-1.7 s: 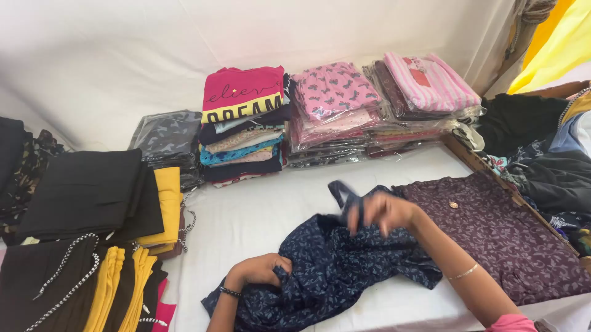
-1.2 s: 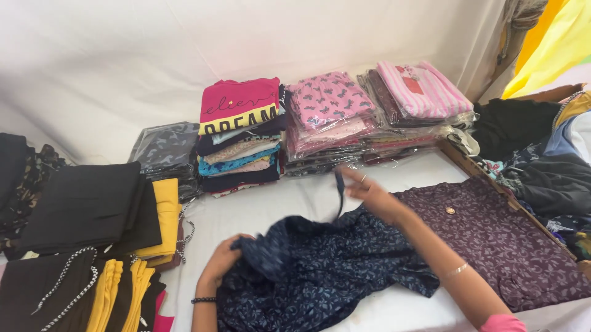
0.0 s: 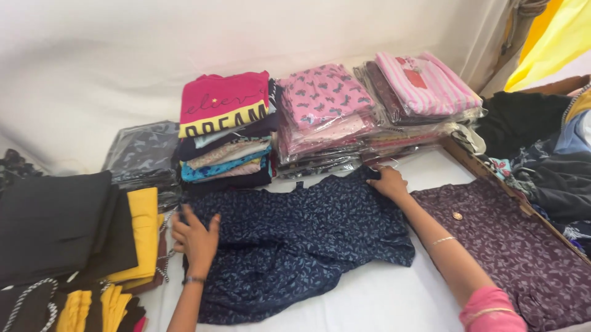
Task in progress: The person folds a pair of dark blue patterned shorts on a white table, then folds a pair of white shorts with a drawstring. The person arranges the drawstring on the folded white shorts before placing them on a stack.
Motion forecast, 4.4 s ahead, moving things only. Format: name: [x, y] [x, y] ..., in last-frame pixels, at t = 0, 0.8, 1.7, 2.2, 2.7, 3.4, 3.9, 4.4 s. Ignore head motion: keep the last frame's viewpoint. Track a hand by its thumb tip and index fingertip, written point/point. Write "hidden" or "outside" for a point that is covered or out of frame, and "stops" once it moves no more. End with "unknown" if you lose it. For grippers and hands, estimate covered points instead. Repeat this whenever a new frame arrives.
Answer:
dark blue leaf-patterned garment: [291, 238] [293, 237] [279, 186] [314, 213] [314, 243] [313, 245] [302, 239] [303, 245]
left hand: [217, 217]/[185, 207] [290, 317]/[297, 298] [279, 241]/[284, 230] [235, 251]/[224, 226] [242, 315]/[229, 278] [225, 210]/[193, 213] [196, 196]/[189, 193] [253, 198]/[247, 196]
right hand: [368, 182]/[374, 167] [425, 224]/[420, 219] [387, 143]/[385, 138] [460, 190]/[452, 185] [387, 220]/[383, 210] [353, 179]/[357, 167] [375, 160]/[376, 155] [354, 173]/[360, 172]

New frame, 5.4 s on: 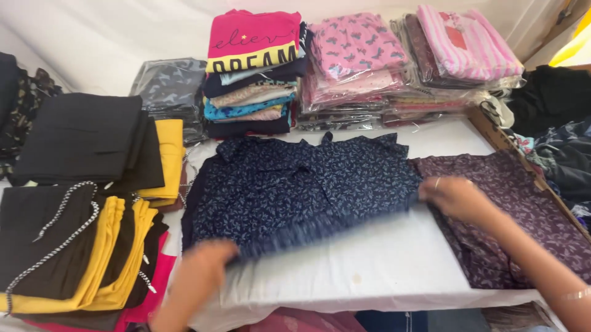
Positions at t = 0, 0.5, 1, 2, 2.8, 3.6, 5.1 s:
dark blue leaf-patterned garment: [305, 189] [289, 152] [296, 210] [300, 200] [302, 201] [295, 206] [305, 205]
left hand: [220, 259]/[234, 247] [179, 146]/[186, 137] [215, 322]/[230, 295] [199, 219]/[192, 200] [224, 179]/[214, 159] [195, 175]/[197, 168] [215, 213]/[185, 223]
right hand: [428, 193]/[423, 190] [434, 122]/[433, 115] [437, 228]/[431, 221] [422, 193]/[423, 182] [401, 158]/[398, 149] [398, 166]/[394, 161] [379, 174]/[373, 162]

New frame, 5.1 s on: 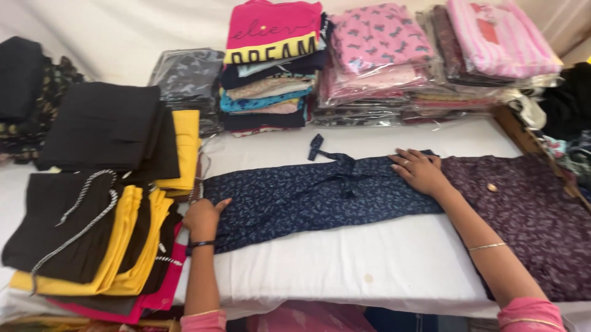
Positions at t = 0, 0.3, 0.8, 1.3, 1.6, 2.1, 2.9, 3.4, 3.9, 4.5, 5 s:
dark blue leaf-patterned garment: [319, 196] [319, 197] [322, 203] [330, 192] [333, 192] [325, 195] [321, 198] [324, 196] [300, 205] [283, 202] [246, 213]
left hand: [232, 200]/[204, 209] [230, 198]/[206, 197] [366, 160]/[340, 167] [355, 127]/[358, 122] [310, 194]/[320, 192] [234, 218]/[243, 212] [235, 260]/[228, 249] [238, 224]/[248, 210] [449, 252]/[445, 226] [329, 222]/[308, 181] [188, 264]/[182, 244]
right hand: [396, 168]/[390, 155] [395, 168]/[391, 156] [416, 163]/[418, 152] [417, 164]/[418, 152] [415, 165]/[417, 153] [414, 165]/[415, 153] [412, 167]/[413, 155] [415, 167]/[416, 155] [425, 159]/[429, 152] [332, 88]/[332, 84] [190, 180]/[190, 178]

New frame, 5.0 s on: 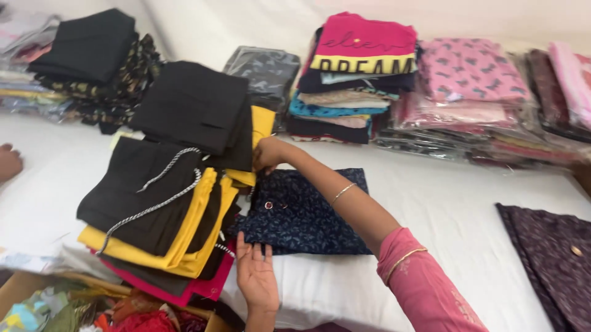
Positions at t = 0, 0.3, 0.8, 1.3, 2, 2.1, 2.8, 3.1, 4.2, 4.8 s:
dark blue leaf-patterned garment: [305, 214] [309, 211] [340, 214] [391, 227] outside outside outside outside stops
left hand: [250, 252]/[242, 230] [279, 282]/[277, 260] [371, 233]/[376, 233] [417, 261]/[421, 257] outside/[549, 253] outside/[542, 269] outside/[535, 325] [421, 242]/[424, 241] [360, 224]/[361, 229] [364, 189]/[383, 199]
right hand: [256, 170]/[255, 168] [287, 161]/[279, 153] [378, 192]/[379, 190] [441, 212]/[414, 181] outside outside outside outside outside [457, 205]/[438, 198]

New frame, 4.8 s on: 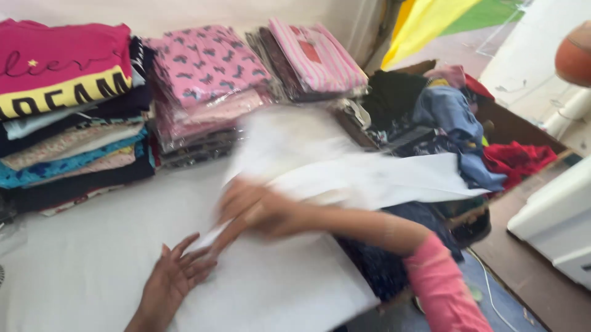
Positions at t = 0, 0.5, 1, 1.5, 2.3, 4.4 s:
white drawstring shorts: [323, 171] [212, 249] [210, 272] [212, 261] [220, 278] [72, 156]
left hand: [165, 243]/[199, 235] [129, 252]/[148, 237] [145, 270]/[159, 249] [131, 243]/[143, 235] [165, 262]/[160, 235] unknown
right hand: [247, 236]/[226, 238] outside [214, 243]/[221, 182] [235, 219]/[222, 205] [229, 251]/[239, 253] [220, 117]/[212, 99]

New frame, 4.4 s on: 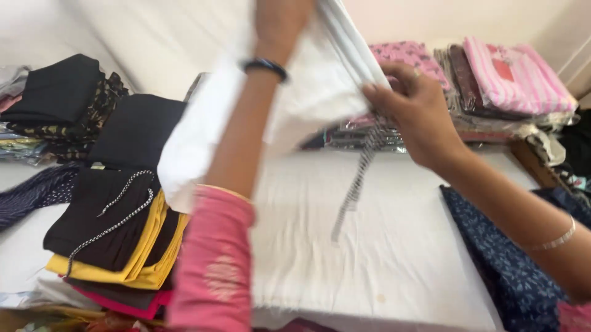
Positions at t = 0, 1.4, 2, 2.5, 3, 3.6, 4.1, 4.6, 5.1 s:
white drawstring shorts: [286, 92] [418, 194] [423, 193] [416, 196] [418, 200] [409, 198] [408, 199] [399, 201] [351, 184]
right hand: [369, 88]/[368, 78] [404, 161]/[389, 152] [420, 157]/[411, 149] [309, 207]/[305, 198] [316, 209]/[308, 202] [424, 173]/[426, 170] [422, 168]/[427, 168] [427, 167]/[427, 166] [457, 140]/[459, 138]

